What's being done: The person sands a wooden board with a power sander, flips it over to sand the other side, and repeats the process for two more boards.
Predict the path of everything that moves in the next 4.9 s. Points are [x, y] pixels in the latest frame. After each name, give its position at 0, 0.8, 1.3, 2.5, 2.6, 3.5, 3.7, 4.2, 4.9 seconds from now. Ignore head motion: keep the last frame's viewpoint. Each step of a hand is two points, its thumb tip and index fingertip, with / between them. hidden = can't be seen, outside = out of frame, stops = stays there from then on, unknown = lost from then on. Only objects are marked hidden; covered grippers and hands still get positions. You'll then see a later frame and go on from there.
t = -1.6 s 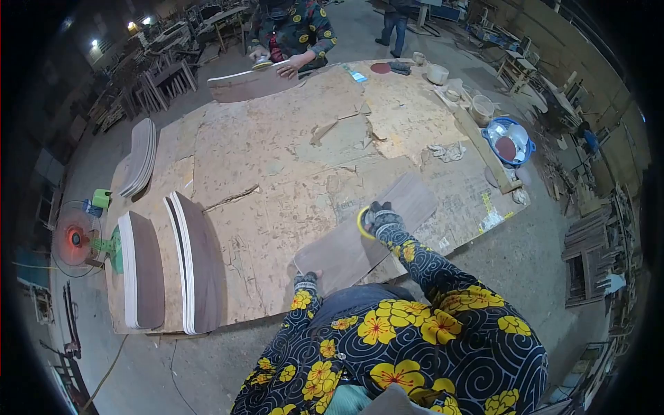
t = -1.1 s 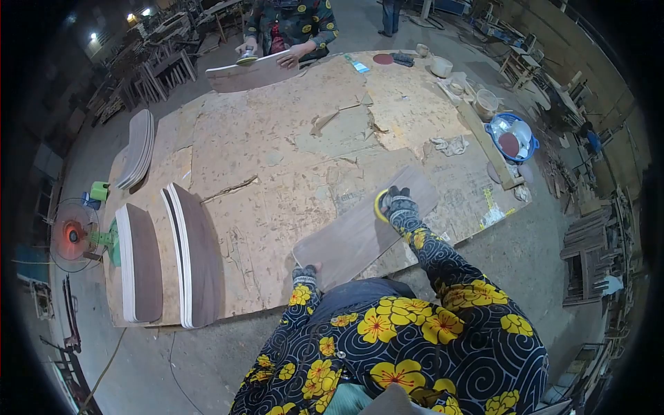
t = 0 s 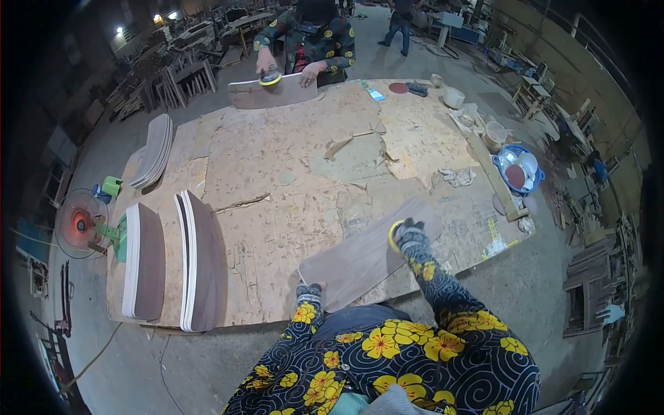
power sander with yellow pad: [403, 236] [413, 236] [392, 246] [463, 208] [472, 206] [472, 214] stops
left hand: [324, 282]/[314, 274] [324, 282]/[316, 274] [324, 284]/[314, 276] [320, 291]/[295, 293] [320, 291]/[293, 290] [301, 318]/[297, 315] [299, 314]/[296, 312] [302, 310]/[298, 309] [300, 308]/[294, 309]
right hand: [399, 237]/[408, 223] [406, 238]/[415, 222] [388, 251]/[395, 231] [457, 217]/[464, 199] [466, 213]/[473, 196] [466, 219]/[467, 204] [453, 197]/[453, 182] [420, 50]/[422, 27] [446, 137]/[448, 114]

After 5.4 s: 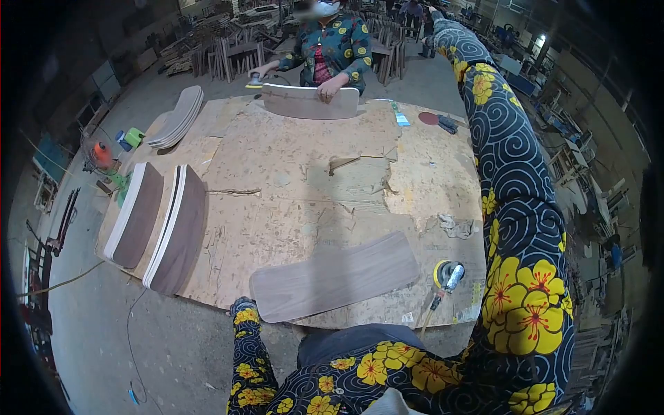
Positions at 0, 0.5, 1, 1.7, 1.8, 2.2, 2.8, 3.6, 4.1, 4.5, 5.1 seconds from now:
power sander with yellow pad: [448, 275] [448, 275] [448, 275] [448, 275] [448, 275] [448, 275] [449, 276] [448, 276] [448, 275] [453, 278] [359, 291]
left hand: [253, 305]/[247, 303] [253, 305]/[248, 304] [253, 305]/[249, 305] [251, 304]/[247, 304] [252, 304]/[248, 305] [252, 304]/[248, 304] [252, 308]/[251, 305] [251, 305]/[249, 304] [252, 306]/[250, 304] [254, 307]/[250, 306] [265, 291]/[268, 290]
right hand: [434, 93]/[442, 64] [424, 34]/[432, 6] [424, 30]/[432, 3] [424, 40]/[431, 11] [422, 56]/[426, 26] [457, 222]/[464, 198] [451, 269]/[465, 259] [442, 267]/[450, 271] [444, 266]/[452, 266] [447, 271]/[460, 266] [361, 290]/[377, 273]

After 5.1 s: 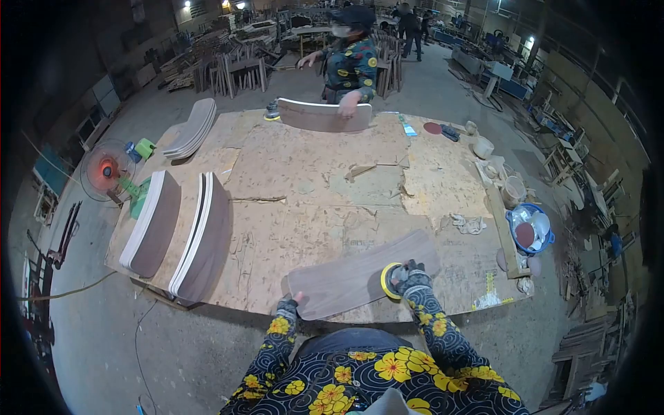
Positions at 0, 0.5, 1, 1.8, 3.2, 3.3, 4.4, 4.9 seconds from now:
power sander with yellow pad: [396, 279] [379, 280] [394, 272] [384, 267] [381, 268] [387, 264] [386, 255] [366, 259]
left hand: [299, 291]/[300, 291] [315, 297]/[310, 293] [316, 298]/[312, 295] [315, 302]/[308, 298] [314, 291]/[304, 290] stops
right hand: [394, 280]/[407, 264] [381, 274]/[392, 263] [397, 271]/[408, 257] [386, 266]/[398, 260] [383, 275]/[394, 258] [390, 266]/[400, 254] [389, 251]/[397, 244] [370, 263]/[379, 249]

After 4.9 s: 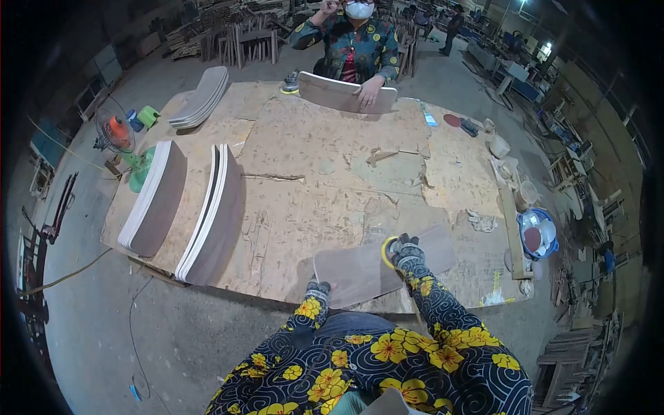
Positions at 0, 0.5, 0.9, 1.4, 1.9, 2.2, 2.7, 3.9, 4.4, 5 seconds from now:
power sander with yellow pad: [395, 251] [404, 254] [418, 258] [412, 271] [404, 268] [391, 269] [393, 269] [381, 268] [373, 269] [376, 270]
left hand: [335, 285]/[328, 273] [334, 283]/[328, 276] [335, 278]/[328, 277] [333, 276]/[329, 276] [331, 274]/[327, 276] [329, 276]/[326, 278] [327, 275]/[325, 278] [337, 267]/[336, 274] stops
right hand: [393, 254]/[403, 240] [400, 262]/[409, 245] [415, 260]/[427, 244] [409, 271]/[422, 259] [401, 269]/[412, 255] [390, 275]/[400, 258] [388, 271]/[400, 255] [375, 272]/[389, 255] stops

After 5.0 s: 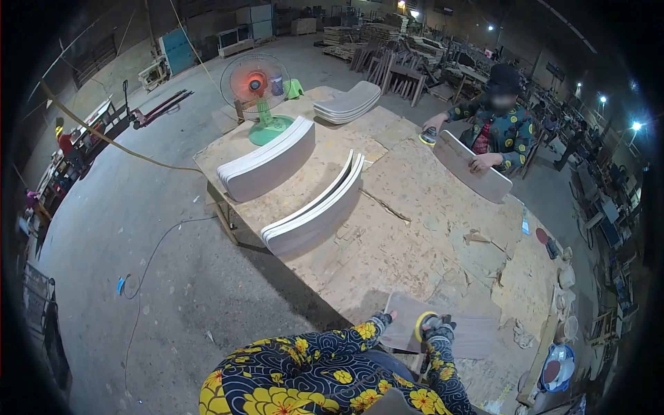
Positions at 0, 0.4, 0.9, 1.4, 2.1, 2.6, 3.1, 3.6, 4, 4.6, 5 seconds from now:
power sander with yellow pad: [428, 328] [426, 328] [432, 328] [417, 320] [430, 312] [459, 333] [445, 346] [442, 342] [436, 343] [453, 347] [427, 334]
left hand: [399, 311]/[389, 314] [398, 312]/[387, 314] [387, 321]/[377, 317] [392, 313]/[382, 312] [391, 315]/[381, 313] [388, 316]/[379, 313] [386, 319]/[378, 315] stops
right hand: [424, 328]/[442, 317] [422, 329]/[441, 317] [428, 328]/[430, 325] [414, 323]/[431, 313] [429, 309]/[443, 301] [455, 333]/[470, 325] [440, 345]/[456, 341] [437, 342]/[453, 337] [430, 344]/[446, 338] [451, 346]/[466, 341] [425, 338]/[439, 330]

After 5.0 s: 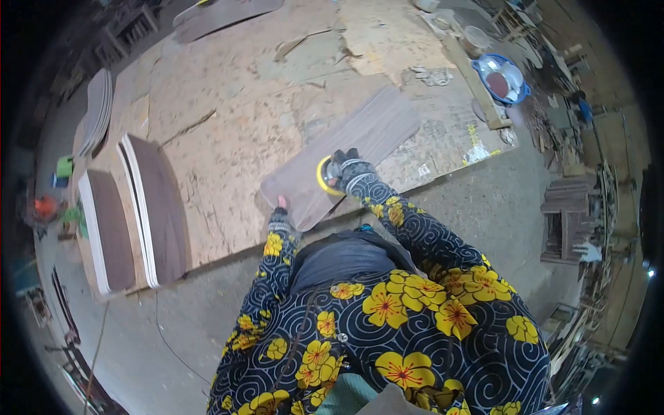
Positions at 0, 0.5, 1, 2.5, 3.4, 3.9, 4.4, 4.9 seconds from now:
power sander with yellow pad: [333, 173] [372, 139] [397, 123] [372, 146] [366, 153] [385, 102] [364, 107] [357, 110]
left hand: [293, 205]/[283, 203] [288, 203]/[272, 198] [276, 207]/[254, 204] [288, 191]/[270, 190] [297, 187]/[282, 177] [301, 189]/[283, 180] [301, 189]/[284, 183] [303, 192]/[287, 185]
right hand: [336, 179]/[340, 157] [373, 146]/[375, 128] [396, 124]/[397, 115] [375, 152]/[379, 131] [362, 157]/[370, 134] [379, 99]/[388, 85] [358, 102]/[366, 89] [351, 110]/[358, 94]

